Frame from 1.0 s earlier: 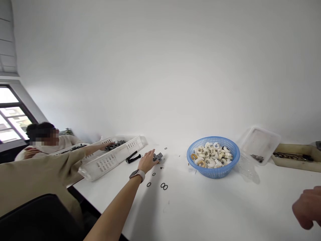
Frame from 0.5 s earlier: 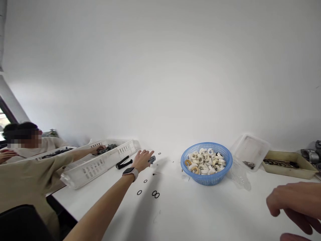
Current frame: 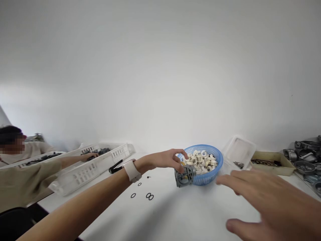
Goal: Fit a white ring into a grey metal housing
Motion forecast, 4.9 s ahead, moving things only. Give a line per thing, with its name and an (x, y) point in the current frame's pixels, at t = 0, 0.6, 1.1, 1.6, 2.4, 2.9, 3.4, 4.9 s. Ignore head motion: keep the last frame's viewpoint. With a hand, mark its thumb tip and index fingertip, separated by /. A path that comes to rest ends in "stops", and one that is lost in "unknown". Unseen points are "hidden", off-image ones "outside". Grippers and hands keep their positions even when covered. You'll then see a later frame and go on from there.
grey metal housing: (184, 176) (216, 208) (217, 205) (219, 206) (224, 207) (224, 205) (225, 206) (226, 207)
left hand: (183, 171)/(187, 160) (199, 165)/(200, 162) (193, 163)/(193, 159) (196, 163)/(196, 158) (221, 191)/(221, 191) (223, 209)/(220, 200) (225, 211)/(224, 199) (225, 210)/(225, 198)
right hand: (232, 219)/(218, 191) (223, 223)/(225, 209) (225, 223)/(224, 205) unknown

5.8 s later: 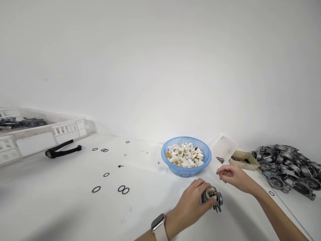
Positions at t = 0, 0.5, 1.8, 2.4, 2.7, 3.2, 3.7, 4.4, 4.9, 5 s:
grey metal housing: (214, 199) (213, 198) (213, 198) (214, 198) (214, 199) (213, 198) (212, 199) (215, 196) (223, 188) (223, 189)
white plastic ring: (211, 194) (210, 194) (209, 194) (210, 195) (210, 195) (210, 194) (210, 195) (214, 194) (220, 187) (220, 187)
small metal pin: (217, 174) (214, 186) (215, 187) (215, 188) (216, 190) hidden hidden hidden hidden hidden
left hand: (213, 201)/(213, 192) (213, 199)/(214, 191) (211, 198)/(213, 192) (212, 198)/(213, 192) (212, 197)/(213, 193) (212, 198)/(213, 193) (212, 199)/(213, 192) (205, 185)/(207, 182) (210, 194)/(213, 191) (210, 194)/(213, 191)
right hand: (220, 177)/(217, 175) (213, 184)/(212, 185) (214, 184)/(214, 185) (215, 183)/(212, 188) (216, 185)/(214, 192) (221, 200)/(215, 190) (218, 199)/(213, 192) (216, 204)/(211, 181) (223, 188)/(218, 182) (222, 196)/(217, 181)

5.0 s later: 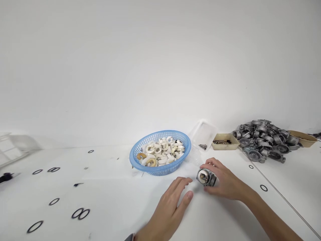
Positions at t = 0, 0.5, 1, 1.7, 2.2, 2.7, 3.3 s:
grey metal housing: (207, 177) (210, 171) (210, 168) (210, 168) (214, 166) (269, 158) (273, 167)
white plastic ring: (203, 176) (207, 169) (210, 163) (210, 164) (214, 163) (269, 155) hidden
left hand: (190, 190)/(194, 184) (191, 192)/(195, 184) (191, 193)/(195, 185) (192, 194)/(195, 186) (192, 195)/(196, 187) (195, 199)/(198, 189) (196, 201)/(199, 190)
right hand: (206, 185)/(199, 171) (211, 176)/(204, 164) (215, 166)/(212, 156) (215, 165)/(212, 157) (212, 168)/(210, 153) (263, 156)/(265, 150) (266, 163)/(267, 158)

